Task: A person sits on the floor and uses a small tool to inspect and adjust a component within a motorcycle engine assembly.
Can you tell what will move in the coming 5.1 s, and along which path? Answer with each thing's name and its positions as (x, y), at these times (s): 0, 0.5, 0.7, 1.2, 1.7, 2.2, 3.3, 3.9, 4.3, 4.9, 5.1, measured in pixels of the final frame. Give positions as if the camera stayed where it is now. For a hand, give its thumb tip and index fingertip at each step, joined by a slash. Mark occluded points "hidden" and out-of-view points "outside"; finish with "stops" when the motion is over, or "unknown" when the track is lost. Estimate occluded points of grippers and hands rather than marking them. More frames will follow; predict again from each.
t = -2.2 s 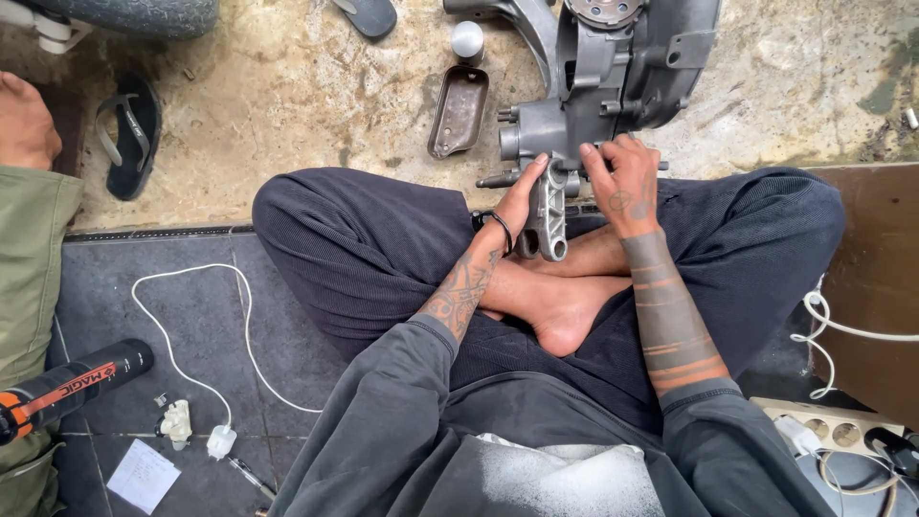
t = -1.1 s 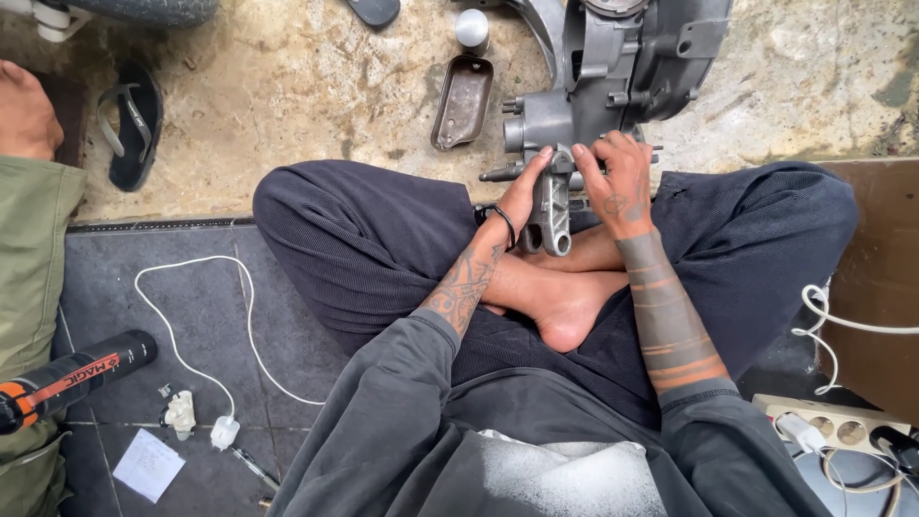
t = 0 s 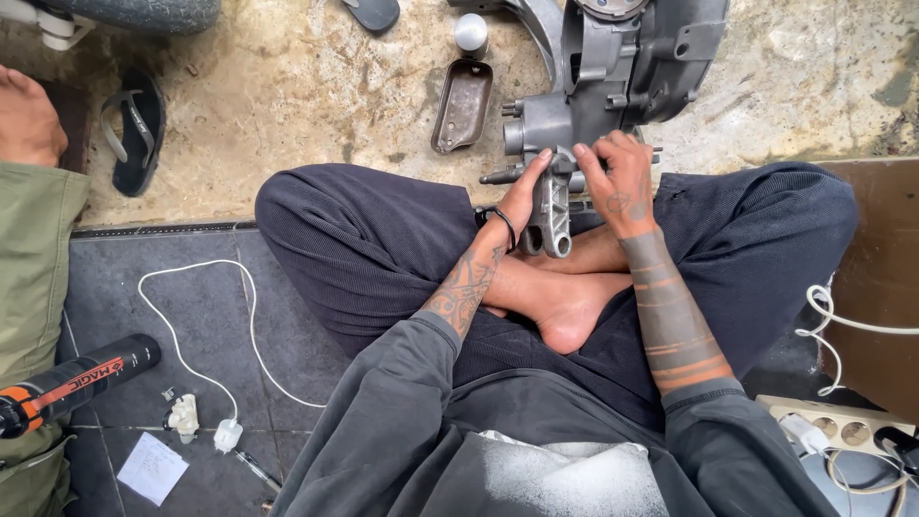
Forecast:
right hand: (576, 141)/(596, 175) (577, 143)/(597, 175) (584, 137)/(601, 173) (585, 133)/(602, 168) (586, 135)/(601, 166) (581, 139)/(599, 167) (584, 136)/(597, 155) (573, 144)/(588, 163) (575, 145)/(587, 168) (581, 137)/(592, 160) (578, 141)/(593, 162)

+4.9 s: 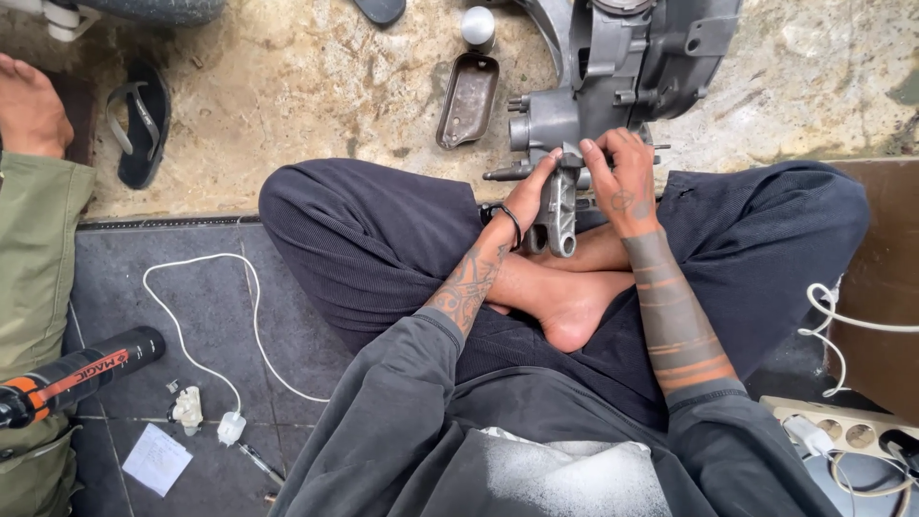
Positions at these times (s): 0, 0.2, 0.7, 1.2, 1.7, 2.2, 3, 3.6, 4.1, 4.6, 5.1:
ribbed silver metal link arm: (560, 204) (558, 208) (562, 203) (561, 202) (555, 200) (554, 210) (552, 221) (541, 215) (515, 260) (495, 250) (502, 282)
black wire brush: (610, 157) (613, 157) (613, 154) (614, 154) (615, 160) (614, 174) (601, 194) (612, 205) (611, 244) (549, 258) (561, 279)
left hand: (569, 145)/(562, 151) (567, 144)/(558, 151) (571, 143)/(562, 148) (570, 140)/(561, 146) (565, 141)/(557, 145) (564, 156)/(561, 158) (538, 180)/(551, 151) (511, 178)/(509, 147) (469, 213)/(530, 233) (453, 212)/(518, 234) (447, 236)/(505, 256)
right hand: (583, 140)/(594, 162) (580, 143)/(595, 164) (578, 144)/(592, 166) (586, 138)/(596, 162) (597, 133)/(603, 161) (588, 159)/(597, 187) (567, 178)/(582, 196) (566, 179)/(591, 196) (549, 229)/(583, 244) (488, 263)/(532, 268) (487, 281)/(530, 285)

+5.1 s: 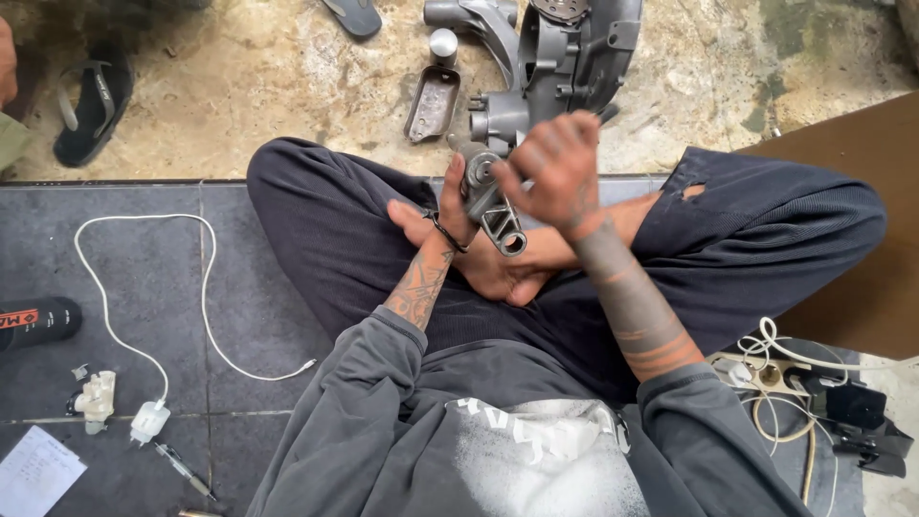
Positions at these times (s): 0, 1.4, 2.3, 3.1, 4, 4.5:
ribbed silver metal link arm: (491, 203) (516, 237) (513, 208) (542, 183) (529, 179) (530, 184)
black wire brush: (557, 145) (640, 81) (564, 122) (589, 104) outside outside
left hand: (446, 156)/(495, 179) (480, 185)/(528, 201) (493, 166)/(509, 186) (526, 132)/(543, 156) (511, 136)/(532, 163) (508, 143)/(532, 173)
right hand: (497, 151)/(529, 163) (585, 88)/(601, 113) (532, 116)/(556, 142) (571, 90)/(584, 128) outside outside

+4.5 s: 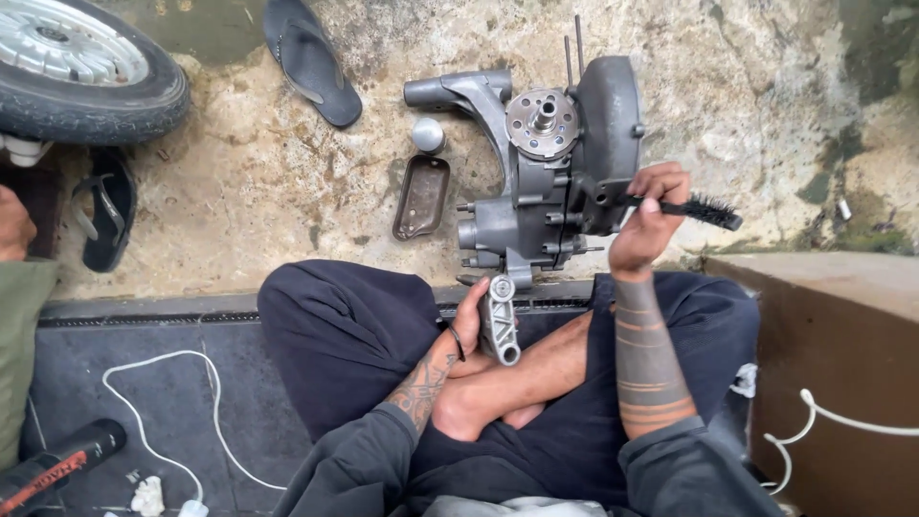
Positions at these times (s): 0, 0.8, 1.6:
ribbed silver metal link arm: (501, 319) (491, 310) (467, 352)
black wire brush: (678, 208) (589, 276) (543, 323)
left hand: (482, 277)/(506, 302) (478, 268)/(498, 284) (446, 304)/(477, 330)
right hand: (648, 198)/(648, 206) (574, 275)/(568, 288) (529, 349)/(520, 349)

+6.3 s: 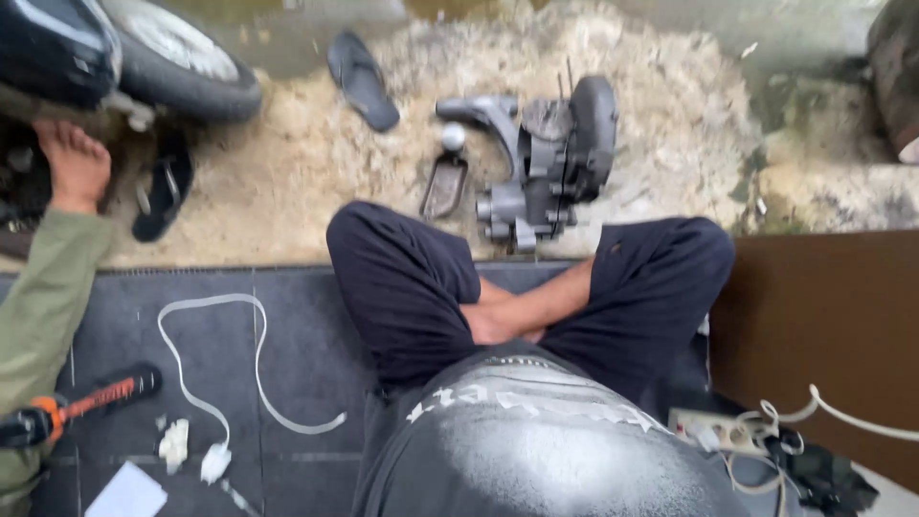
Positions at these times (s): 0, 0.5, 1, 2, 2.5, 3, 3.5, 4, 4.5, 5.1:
ribbed silver metal link arm: hidden hidden (458, 260) (540, 246) (534, 243) (534, 234) (529, 244) (524, 258) (529, 258) (521, 248)
black wire brush: hidden hidden (603, 215) (603, 191) (598, 194) (595, 174) (588, 187) (578, 213) stops
left hand: (34, 105)/(59, 121) (81, 112)/(100, 126) (417, 229)/(465, 241) (540, 194)/(537, 207) (522, 192)/(541, 219) (523, 187)/(542, 214) (520, 194)/(537, 223) (517, 210)/(531, 235) (525, 211)/(539, 237) (512, 200)/(530, 227)

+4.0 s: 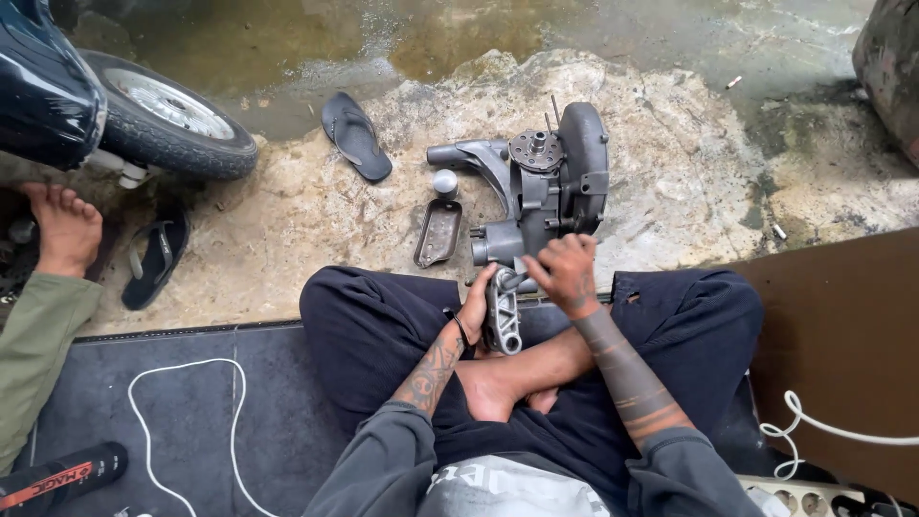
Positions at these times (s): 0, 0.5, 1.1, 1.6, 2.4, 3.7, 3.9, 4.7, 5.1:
ribbed silver metal link arm: (504, 310) (510, 309) (501, 299) (504, 294) stops

